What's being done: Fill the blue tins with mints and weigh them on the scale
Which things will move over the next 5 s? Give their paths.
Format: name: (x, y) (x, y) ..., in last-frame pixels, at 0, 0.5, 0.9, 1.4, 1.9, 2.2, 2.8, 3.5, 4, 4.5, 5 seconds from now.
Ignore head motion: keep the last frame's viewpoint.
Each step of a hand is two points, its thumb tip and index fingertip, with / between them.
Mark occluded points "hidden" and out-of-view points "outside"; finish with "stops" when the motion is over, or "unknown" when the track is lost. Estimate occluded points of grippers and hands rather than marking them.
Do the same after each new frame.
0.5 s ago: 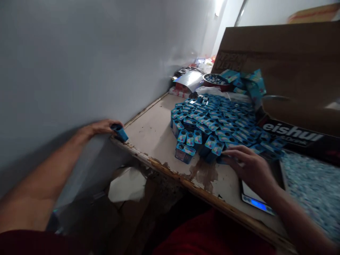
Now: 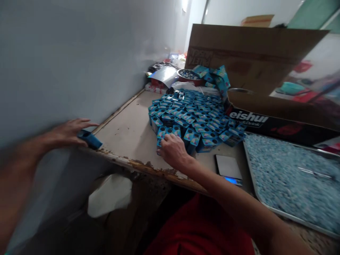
blue mint tin: (161, 149) (170, 154) (180, 159) (235, 159) (233, 159) (233, 159) (233, 159) (289, 160) (277, 156) (242, 160) (242, 160)
right hand: (159, 149)/(163, 147) (177, 155)/(173, 157) (186, 164)/(184, 154) (243, 163)/(240, 144) (247, 185)/(240, 179) (242, 185)/(237, 179) (269, 181)/(266, 175) (292, 162)/(284, 159) (286, 161)/(283, 158) (286, 161)/(282, 158) (273, 155)/(279, 155)

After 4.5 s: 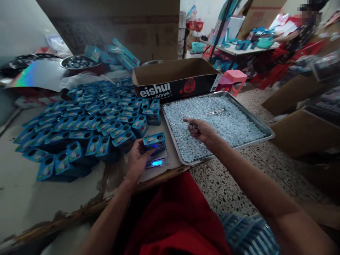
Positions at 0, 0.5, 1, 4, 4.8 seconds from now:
blue mint tin: (124, 141) (124, 141) (124, 141) (124, 141) (153, 146)
left hand: (155, 148)/(148, 140) (122, 156)/(116, 149) (121, 158)/(115, 150) (90, 195)/(78, 191) (151, 153)/(139, 141)
right hand: (187, 121)/(184, 120) (174, 123)/(176, 121) (158, 132)/(162, 130) (189, 123)/(193, 120) (189, 124)/(187, 119)

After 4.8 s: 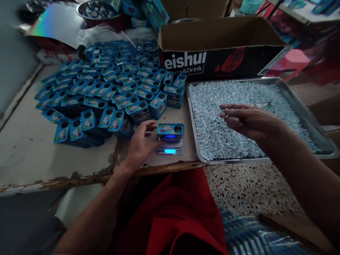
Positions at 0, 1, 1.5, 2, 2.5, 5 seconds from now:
blue mint tin: (171, 132) (169, 133) (169, 133) (175, 133) (169, 134) outside
left hand: (167, 140)/(155, 123) (152, 140)/(148, 130) (151, 132)/(148, 126) (181, 127)/(182, 126) (160, 131)/(161, 127) outside
right hand: (224, 114)/(222, 108) (177, 122)/(165, 128) (195, 118)/(182, 115) (220, 124)/(216, 125) (204, 118)/(207, 117) unknown

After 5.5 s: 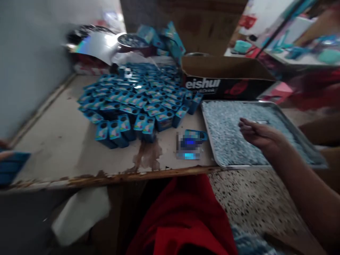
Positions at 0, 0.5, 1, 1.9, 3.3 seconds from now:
right hand: (240, 116)/(249, 125) (221, 128)/(222, 127) (210, 132)/(204, 134) (226, 143)/(219, 138) (209, 135)/(198, 131)

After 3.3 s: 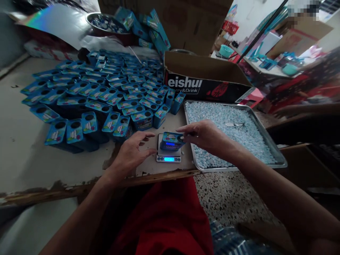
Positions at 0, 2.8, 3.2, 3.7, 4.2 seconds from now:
right hand: (186, 138)/(175, 134) (213, 141)/(210, 139) (215, 142)/(212, 141) (210, 128)/(213, 130) (191, 136)/(190, 135)

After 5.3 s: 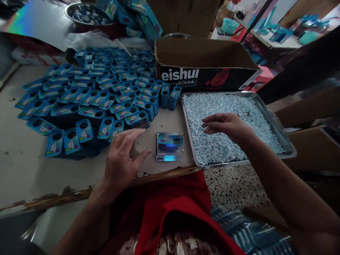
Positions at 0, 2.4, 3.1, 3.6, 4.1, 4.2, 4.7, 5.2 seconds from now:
blue mint tin: (174, 97) (174, 97) (174, 97) (174, 97) (174, 97) (174, 97) (174, 97) (170, 138)
right hand: (205, 125)/(204, 122) (207, 135)/(205, 132) (203, 129)/(205, 129) (180, 132)/(174, 135) (172, 133)/(167, 137) (174, 129)/(170, 130) (207, 136)/(204, 133) (214, 125)/(215, 125)

